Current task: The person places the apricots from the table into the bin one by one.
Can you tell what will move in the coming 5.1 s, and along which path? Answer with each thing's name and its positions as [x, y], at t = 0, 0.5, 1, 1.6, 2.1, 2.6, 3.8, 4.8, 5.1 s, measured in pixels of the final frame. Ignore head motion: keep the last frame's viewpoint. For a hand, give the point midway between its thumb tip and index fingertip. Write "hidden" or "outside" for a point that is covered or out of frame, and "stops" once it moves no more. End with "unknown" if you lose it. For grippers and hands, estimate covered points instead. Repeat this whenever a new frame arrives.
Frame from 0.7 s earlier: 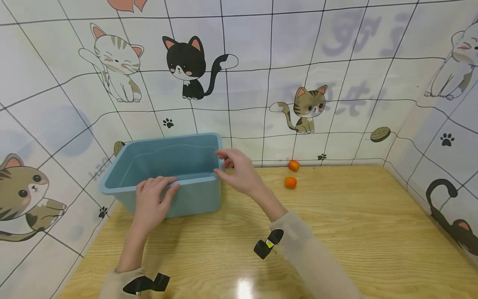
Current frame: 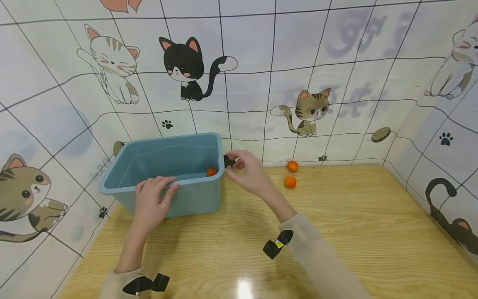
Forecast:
orange apricot: [290, 182] [290, 182] [290, 182] [290, 182] [290, 182] [290, 184] [287, 175] [258, 159] [247, 157]
right hand: [228, 164] [244, 162] [263, 164] [282, 167] [291, 175] [292, 180] [289, 173] [259, 159] [248, 157]

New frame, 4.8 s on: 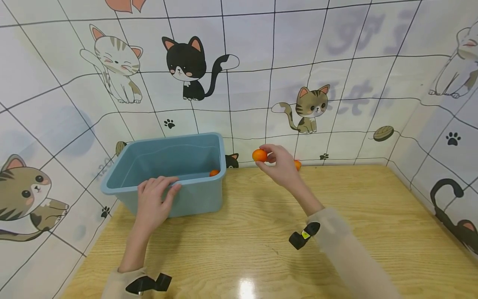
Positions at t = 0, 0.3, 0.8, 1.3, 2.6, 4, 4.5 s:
orange apricot: [260, 156] [249, 154] [228, 160] [216, 162] hidden [195, 175] [195, 175]
right hand: [261, 156] [250, 155] [230, 161] [219, 163] [221, 169] [273, 151] [287, 155]

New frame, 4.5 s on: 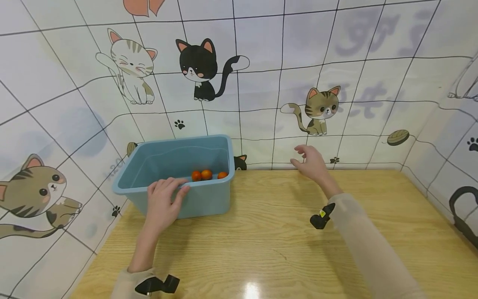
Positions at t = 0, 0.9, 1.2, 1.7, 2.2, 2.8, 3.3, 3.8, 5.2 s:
reddish-orange apricot: hidden [304, 167] [305, 167] [305, 171] [313, 176] [317, 179] [317, 175] [312, 165] [252, 152]
right hand: [296, 154] [305, 166] [303, 167] [304, 173] [310, 176] [314, 179] [315, 175] [311, 166] [253, 155]

